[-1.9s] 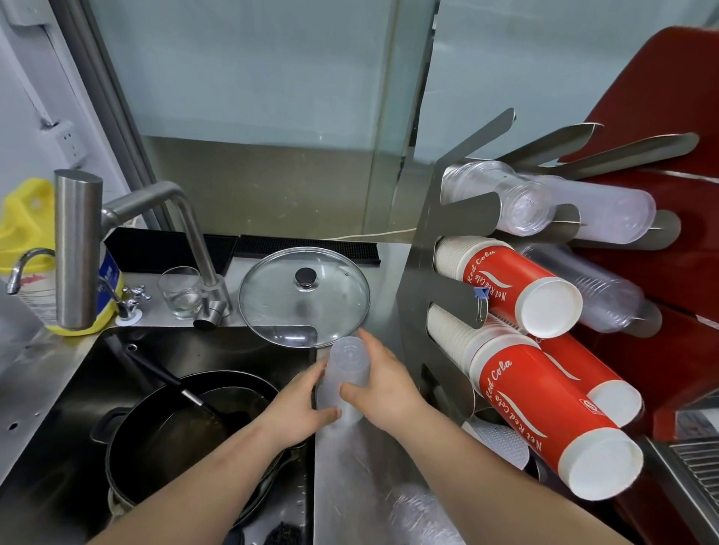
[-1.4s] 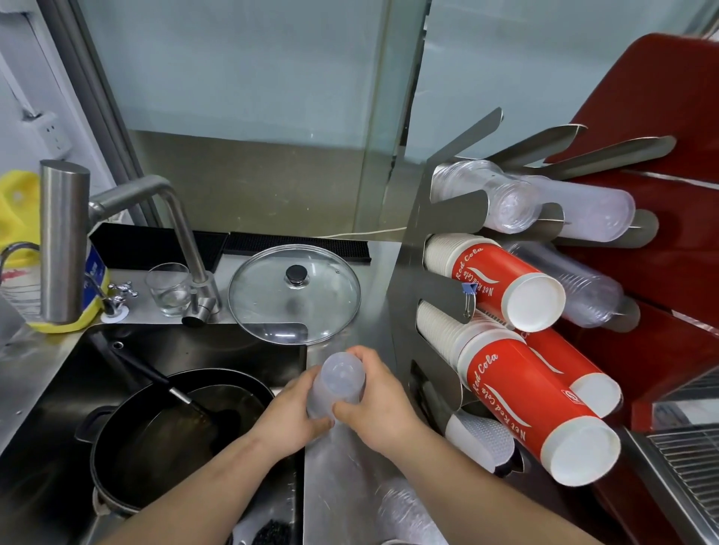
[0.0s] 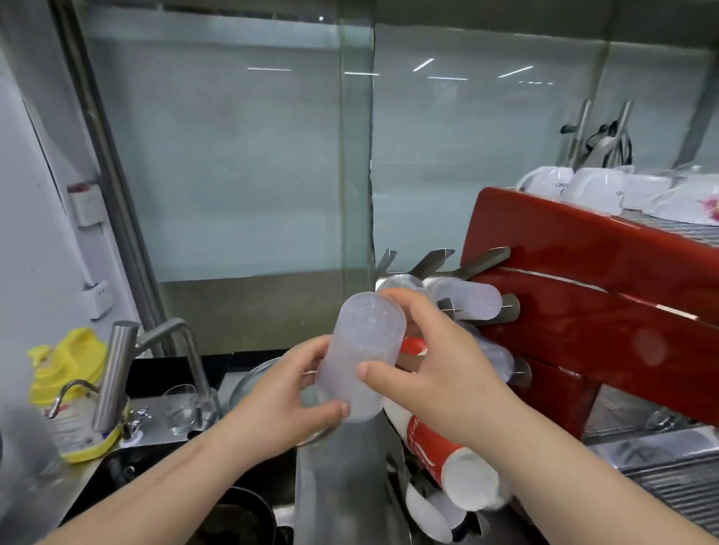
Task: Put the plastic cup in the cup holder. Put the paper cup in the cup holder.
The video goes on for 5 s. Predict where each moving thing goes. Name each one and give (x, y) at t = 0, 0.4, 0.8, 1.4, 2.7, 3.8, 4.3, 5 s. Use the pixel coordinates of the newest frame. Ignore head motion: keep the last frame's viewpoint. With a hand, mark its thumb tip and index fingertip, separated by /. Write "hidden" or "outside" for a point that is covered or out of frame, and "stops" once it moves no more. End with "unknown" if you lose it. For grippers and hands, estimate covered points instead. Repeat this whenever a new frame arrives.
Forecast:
frosted translucent plastic cup: (361, 355) (444, 296) (518, 271) (511, 285) (476, 290) (467, 298) (469, 293) (477, 302)
left hand: (346, 410)/(353, 343) (422, 348)/(428, 270) (486, 306)/(501, 240) (500, 310)/(512, 248) (478, 304)/(484, 263) (472, 307)/(479, 278) (459, 312)/(462, 301) outside/(430, 542)
right hand: (362, 366)/(369, 300) (468, 310)/(487, 241) (551, 291)/(581, 217) (533, 308)/(561, 250) (488, 303)/(494, 270) (487, 314)/(490, 280) (503, 295)/(499, 284) outside/(473, 529)

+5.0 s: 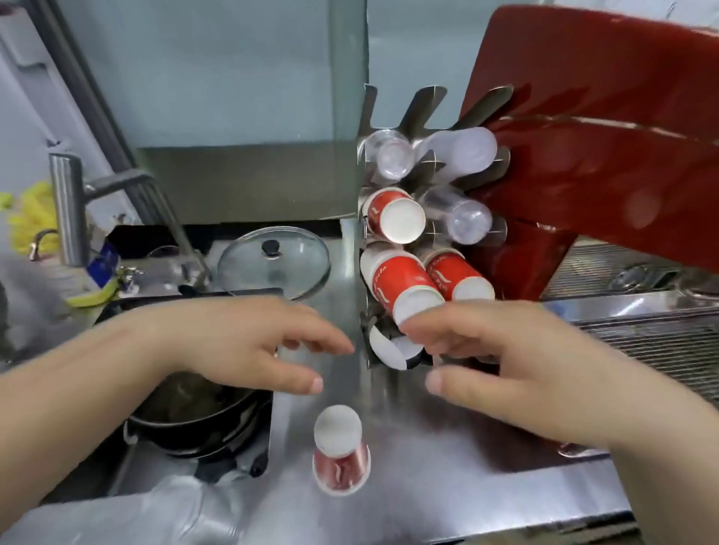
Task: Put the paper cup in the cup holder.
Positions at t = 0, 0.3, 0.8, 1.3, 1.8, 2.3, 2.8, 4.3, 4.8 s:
red paper cola cup: (340, 449) (340, 449) (341, 449) (344, 436) (399, 418) (450, 410) (465, 280) (416, 219) (406, 217)
left hand: (327, 388)/(366, 351) (325, 448)/(346, 373) (335, 467)/(350, 426) (335, 461)/(356, 394) (381, 469)/(413, 379) (445, 447)/(468, 349) (459, 326)/(487, 218) (403, 225)/(415, 172) (407, 225)/(413, 173)
right hand: (429, 382)/(396, 331) (374, 466)/(357, 428) (354, 491)/(352, 434) (349, 483)/(352, 416) (406, 455)/(422, 382) (446, 421)/(476, 344) (464, 305)/(496, 224) (400, 232)/(418, 173) (412, 230)/(417, 176)

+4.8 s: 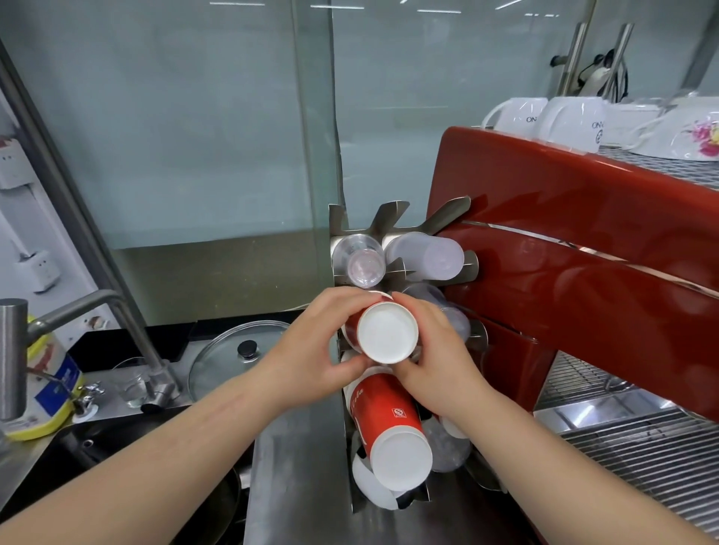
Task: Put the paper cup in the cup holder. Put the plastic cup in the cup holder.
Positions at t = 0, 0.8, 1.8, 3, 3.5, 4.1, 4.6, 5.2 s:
clear plastic cup: hidden hidden hidden outside outside outside outside (428, 288)
left hand: (379, 352)/(381, 296) (365, 347)/(367, 296) (315, 378)/(330, 352) outside outside outside outside/(245, 510) (383, 343)/(404, 243)
right hand: (387, 349)/(386, 293) (372, 348)/(373, 295) (394, 340)/(404, 327) outside outside outside outside/(204, 441) (459, 314)/(459, 173)

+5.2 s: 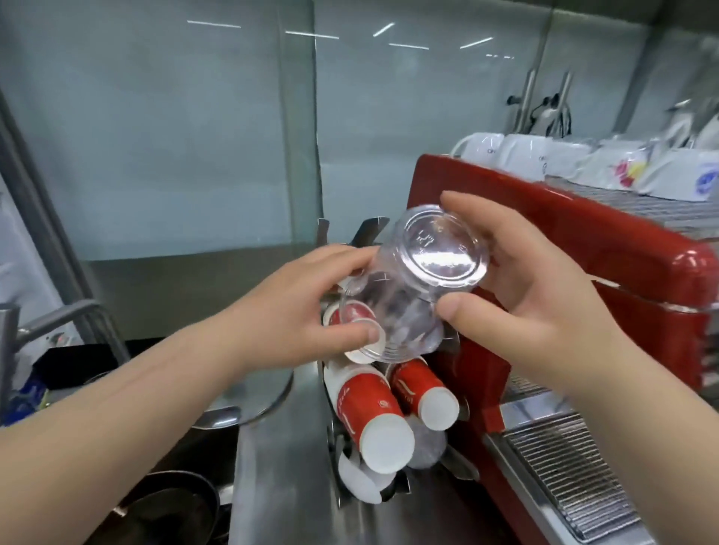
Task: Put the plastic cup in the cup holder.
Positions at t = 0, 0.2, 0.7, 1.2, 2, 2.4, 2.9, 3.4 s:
clear plastic cup: (413, 283) (457, 284) (452, 320) (443, 313) (424, 317) (417, 319) (419, 325) (420, 326)
left hand: (377, 331)/(391, 250) (417, 324)/(438, 253) (440, 342)/(455, 277) (439, 334)/(455, 287) (416, 324)/(430, 300) (415, 326)/(412, 318) (418, 344)/(418, 318) (414, 360)/(430, 303)
right hand: (441, 293)/(438, 194) (479, 314)/(490, 214) (456, 358)/(470, 289) (445, 343)/(458, 283) (423, 336)/(432, 292) (421, 337)/(426, 294) (425, 345)/(427, 315) (427, 345)/(431, 320)

